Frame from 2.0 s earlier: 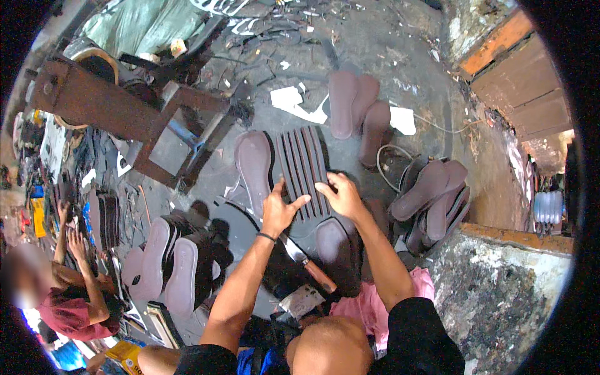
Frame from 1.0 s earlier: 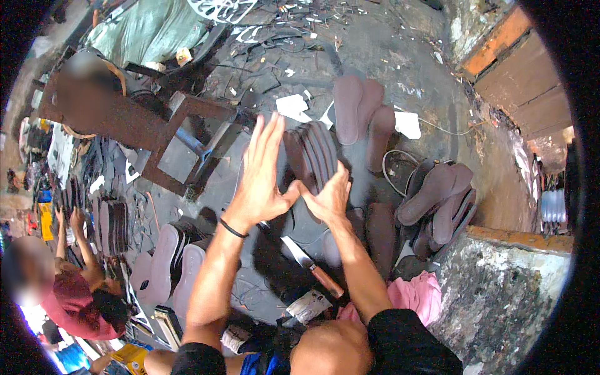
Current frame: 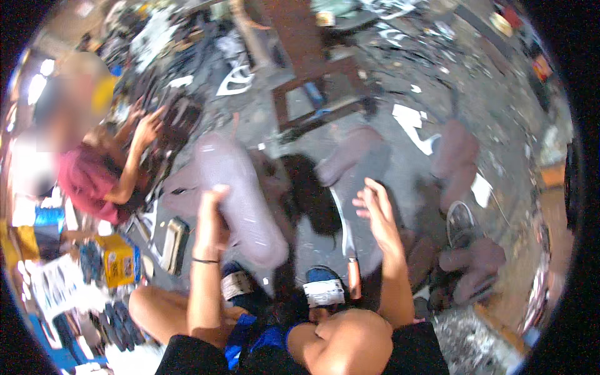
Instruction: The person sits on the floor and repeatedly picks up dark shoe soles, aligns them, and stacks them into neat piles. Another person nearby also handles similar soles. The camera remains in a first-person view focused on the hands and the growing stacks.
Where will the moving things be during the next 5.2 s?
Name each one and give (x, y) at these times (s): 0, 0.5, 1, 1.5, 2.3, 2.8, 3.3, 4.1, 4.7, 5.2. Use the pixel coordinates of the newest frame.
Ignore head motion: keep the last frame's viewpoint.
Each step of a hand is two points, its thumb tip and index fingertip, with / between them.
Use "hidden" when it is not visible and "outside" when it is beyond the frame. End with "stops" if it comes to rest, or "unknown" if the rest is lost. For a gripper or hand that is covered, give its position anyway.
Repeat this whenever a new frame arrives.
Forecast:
stack of brown shoe soles: (242, 199) (234, 182) stops
stack of brown shoe soles: (349, 155) (349, 155) (351, 144) (354, 151) (363, 147) (347, 157) (361, 181) (363, 185) (388, 187) (435, 199)
brown shoe sole: hidden hidden hidden hidden hidden hidden hidden hidden (356, 165) (335, 160)
left hand: (220, 187)/(232, 187) (240, 176)/(208, 155) (355, 186)/(343, 145) (367, 169)/(329, 154) (360, 138)/(349, 127) (357, 132)/(356, 90) (342, 196)/(384, 142) (347, 200)/(380, 154) (344, 177)/(344, 163) (316, 160)/(318, 149)
right hand: (366, 192)/(365, 182) (379, 197)/(401, 181) (436, 150)/(457, 163) (366, 175)/(364, 175) (349, 180)/(383, 154) (341, 184)/(370, 157) (338, 191)/(350, 172) (346, 197)/(351, 184) (385, 214)/(387, 192) (428, 224)/(421, 211)

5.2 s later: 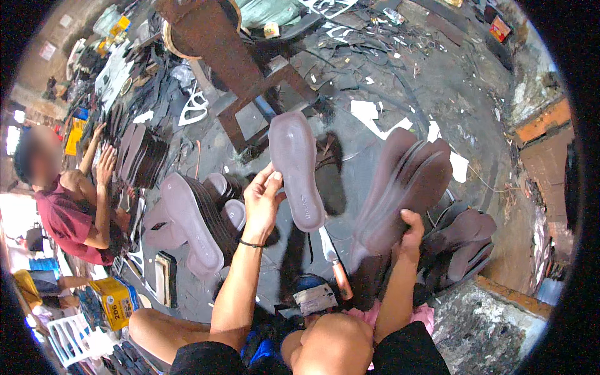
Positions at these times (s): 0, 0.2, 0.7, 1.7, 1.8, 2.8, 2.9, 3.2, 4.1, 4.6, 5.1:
stack of brown shoe soles: (197, 220) (197, 220) (197, 220) (197, 220) (197, 220) (197, 220) (197, 220) (197, 220) (180, 240) (182, 231) (181, 235)
stack of brown shoe soles: (405, 187) (401, 198) (366, 194) (325, 175) (330, 178) (342, 207) (342, 207) (346, 186) (202, 213) (194, 214) (195, 216)
brown shoe sole: (296, 171) (293, 173) (458, 243) hidden hidden hidden hidden hidden hidden hidden hidden
left hand: (277, 174)/(278, 163) (274, 175)/(275, 164) (407, 223)/(405, 193) (315, 189)/(325, 124) (312, 200)/(336, 124) (322, 224)/(364, 172) (321, 223)/(363, 174) (338, 208)/(331, 135) (181, 243)/(193, 241) (190, 231)/(188, 224) (185, 235)/(184, 229)
right hand: (403, 213)/(394, 202) (407, 216)/(396, 212) (353, 217)/(360, 203) (318, 204)/(347, 173) (313, 205)/(339, 175) (321, 221)/(322, 199) (320, 222)/(321, 201) (329, 223)/(335, 192) (219, 218)/(230, 189) (212, 201)/(220, 182) (207, 203)/(226, 180)

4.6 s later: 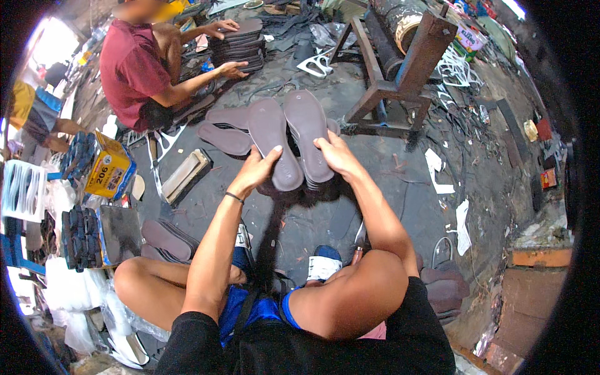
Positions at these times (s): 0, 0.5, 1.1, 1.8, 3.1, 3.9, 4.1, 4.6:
knife with wooden handle: (359, 246) (359, 246) (369, 198) hidden (371, 251) stops
brown shoe sole: hidden hidden hidden (365, 205) (346, 211) (341, 205) (344, 206) (378, 198)
brown shoe sole: hidden hidden hidden (387, 200) (372, 213) (381, 213) (408, 215) (400, 215)
left hand: (283, 147)/(269, 143) (276, 147)/(265, 144) (223, 179)/(222, 180) (314, 230)/(315, 227) (344, 223)/(346, 211) (340, 215)/(343, 207) (342, 215)/(346, 209) (373, 202)/(377, 197)
right hand: (321, 139)/(327, 132) (318, 138)/(331, 134) (352, 213)/(370, 198) (379, 228)/(358, 218) (372, 221)/(374, 211) (390, 217)/(393, 210) (417, 218)/(419, 213) (411, 219)/(409, 212)

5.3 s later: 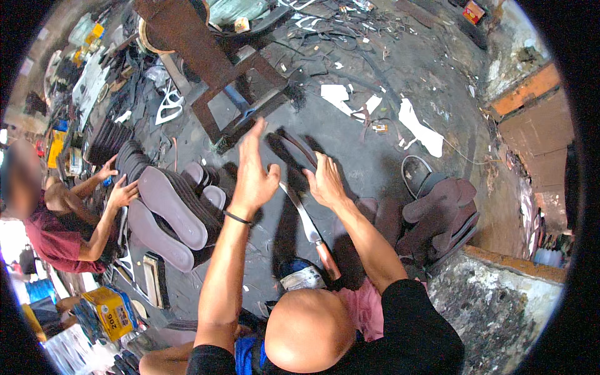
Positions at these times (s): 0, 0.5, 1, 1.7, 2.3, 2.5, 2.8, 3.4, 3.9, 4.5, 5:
brown shoe sole: (291, 156) (315, 182) (271, 153) (305, 221) (337, 175) (330, 185) (308, 173) (297, 193) (286, 200) (291, 194) (303, 190)
brown shoe sole: (300, 149) (316, 171) (294, 188) (412, 208) hidden hidden hidden hidden hidden hidden hidden
bunch of brown shoe soles: hidden hidden hidden hidden hidden hidden (430, 198) (430, 198) (429, 197) (428, 191) (343, 173)
left hand: (271, 167)/(262, 123) (310, 193)/(308, 166) (280, 158)/(275, 153) (284, 201)/(292, 198) (332, 185)/(323, 164) (321, 188)/(315, 162) (295, 156)/(292, 132) (277, 178)/(287, 172) (270, 186)/(279, 179) (281, 180)/(288, 173) (289, 173)/(299, 169)
right hand: (306, 171)/(317, 151) (320, 189)/(315, 172) (294, 215)/(315, 179) (418, 205)/(422, 193) (346, 216)/(360, 181) (333, 227)/(361, 187) (336, 227)/(335, 200) (406, 228)/(438, 219) (411, 219)/(445, 214) (418, 198)/(446, 200) (361, 194)/(363, 190)

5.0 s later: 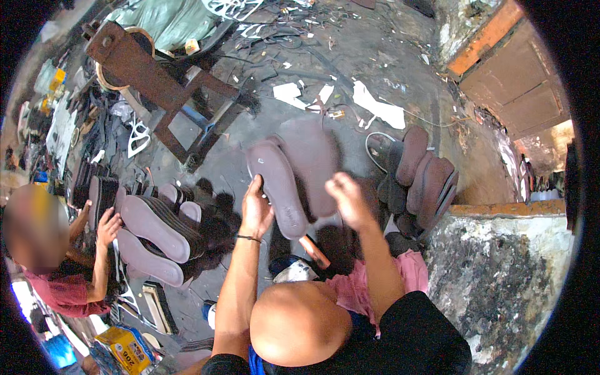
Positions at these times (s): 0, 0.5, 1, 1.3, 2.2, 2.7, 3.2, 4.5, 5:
brown shoe sole: (277, 187) (295, 166) (312, 146) (321, 166) hidden hidden hidden hidden hidden
bunch of brown shoe soles: (314, 164) (294, 163) (319, 141) (323, 158) (331, 183) (319, 187) (232, 128) (72, 225) (138, 222)
left hand: (260, 174)/(270, 169) (265, 156)/(273, 147) (275, 146)/(262, 111) (313, 171)/(319, 141) (332, 174)/(313, 161) (318, 209)/(310, 183) (179, 252)/(130, 200) (233, 327)/(223, 317) (245, 326)/(223, 316)
right hand: (333, 180)/(336, 177) (308, 166)/(308, 157) (324, 164)/(335, 146) (317, 175)/(324, 157) (345, 200)/(346, 191) (438, 177)/(453, 168) (276, 66)/(261, 56) (76, 263)/(80, 251) (128, 243)/(136, 236)

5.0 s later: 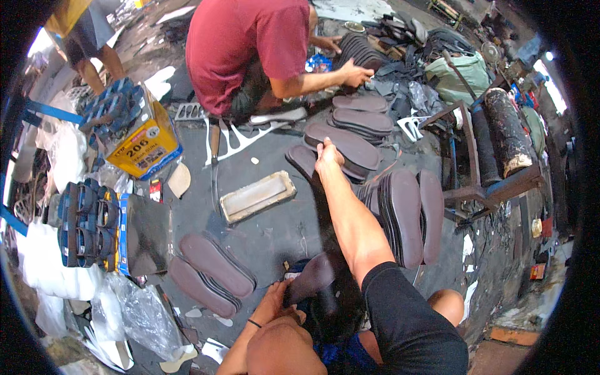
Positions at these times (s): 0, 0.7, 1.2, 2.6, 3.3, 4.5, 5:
bunch of brown shoe soles: (342, 147) (361, 172) hidden hidden hidden hidden hidden
brown shoe sole: (312, 277) (308, 204) (487, 290) hidden hidden hidden hidden
brown shoe sole: hidden hidden hidden (436, 340) (428, 262) (424, 244) (434, 267)
brown shoe sole: hidden hidden hidden (457, 329) (461, 330) (480, 287) (480, 287)
brown shoe sole: hidden hidden hidden hidden (448, 352) (458, 314) (445, 260)
left hand: (293, 306)/(289, 279) (318, 272)/(291, 232) (308, 286)/(312, 267) (398, 327)/(407, 321) (427, 264)/(424, 241) (418, 264)/(412, 254) (429, 270)/(428, 243)
right hand: (317, 139)/(321, 144) (309, 221)/(322, 191) (486, 295)/(495, 291) (428, 345)/(440, 353) (435, 329)/(447, 331) (434, 325)/(449, 325) (433, 319)/(446, 318)

